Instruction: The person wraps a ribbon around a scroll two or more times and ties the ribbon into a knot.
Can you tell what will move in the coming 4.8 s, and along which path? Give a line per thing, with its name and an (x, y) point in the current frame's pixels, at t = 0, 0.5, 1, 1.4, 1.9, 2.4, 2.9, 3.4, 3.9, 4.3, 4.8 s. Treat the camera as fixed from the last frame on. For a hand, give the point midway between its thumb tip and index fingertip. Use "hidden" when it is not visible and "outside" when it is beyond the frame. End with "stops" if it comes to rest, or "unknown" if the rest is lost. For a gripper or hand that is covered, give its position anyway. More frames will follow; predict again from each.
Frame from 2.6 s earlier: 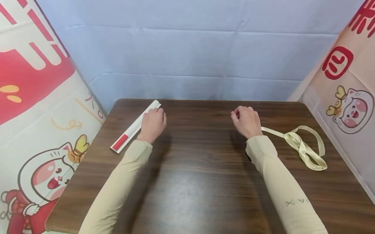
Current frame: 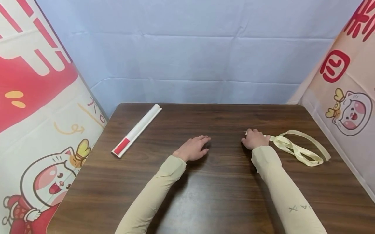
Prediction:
pale yellow satin ribbon: (295, 149) (281, 148) (275, 148) (273, 148) (274, 148) (272, 148) (272, 147) (269, 145) (266, 144) stops
left hand: (214, 144) (218, 145) (226, 147) (230, 147) (229, 149) (231, 150) (230, 150) (227, 150) (225, 152) (222, 155) (216, 156)
right hand: (250, 136) (234, 142) (230, 140) (229, 142) (231, 145) (230, 147) (232, 147) (233, 147) (238, 146) (241, 146) (244, 147)

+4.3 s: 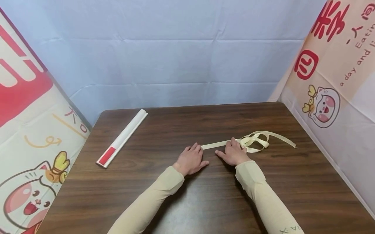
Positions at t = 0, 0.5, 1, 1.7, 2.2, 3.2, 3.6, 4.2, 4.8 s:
pale yellow satin ribbon: (249, 141) (249, 141) (250, 141) (253, 139) (238, 144) (237, 143) (237, 143) (237, 145) (237, 148)
left hand: (209, 155) (204, 157) (196, 159) (186, 156) (180, 154) (170, 152) (164, 151) unknown
right hand: (228, 146) (231, 146) (233, 146) (237, 145) (238, 146) (244, 144) (249, 146) (252, 147) (256, 148)

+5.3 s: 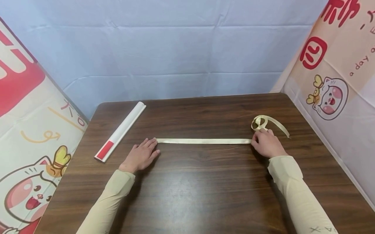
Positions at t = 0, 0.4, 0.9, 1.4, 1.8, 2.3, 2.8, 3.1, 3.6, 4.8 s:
pale yellow satin ribbon: (237, 141) (237, 140) (234, 140) (235, 143) (234, 144) (234, 143) (234, 143) (233, 143) (233, 143) (229, 143)
right hand: (258, 141) (258, 140) (256, 140) (264, 143) (266, 143) (270, 140) (274, 140) (277, 141) (278, 141) (275, 133)

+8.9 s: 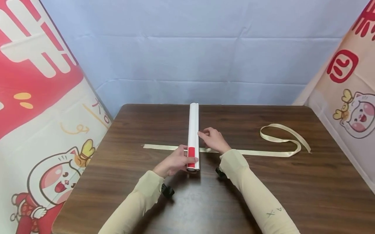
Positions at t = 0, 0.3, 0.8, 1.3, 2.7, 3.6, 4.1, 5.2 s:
white rolled scroll with red label: (193, 135) (206, 141) (216, 147) (216, 149) (220, 152) (221, 153) stops
pale yellow satin ribbon: (247, 153) (247, 153) (247, 153) (247, 153) (247, 153) (247, 153) (247, 153) (269, 153)
left hand: (199, 155) (212, 163) (221, 169) (224, 174) (228, 180) (191, 153) (158, 145) (155, 150)
right hand: (204, 132) (211, 134) (221, 140) (222, 143) (225, 146) (228, 147) (229, 147) (238, 146)

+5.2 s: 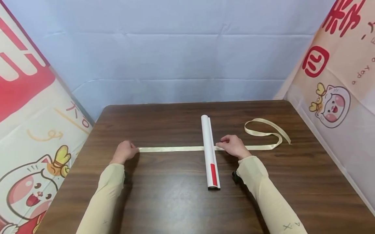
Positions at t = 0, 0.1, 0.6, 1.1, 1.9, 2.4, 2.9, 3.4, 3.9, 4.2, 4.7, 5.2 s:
pale yellow satin ribbon: (250, 148) (224, 148) (233, 148) stops
left hand: (141, 152) (141, 151) (137, 149) (133, 148) (132, 150) (131, 151) (131, 150) (131, 143) (153, 130) (184, 127) (208, 130) (208, 142)
right hand: (224, 142) (228, 140) (255, 136) (269, 140) (267, 137) (253, 133) (264, 139) (267, 130) (254, 117) (239, 119) (217, 128) (216, 133)

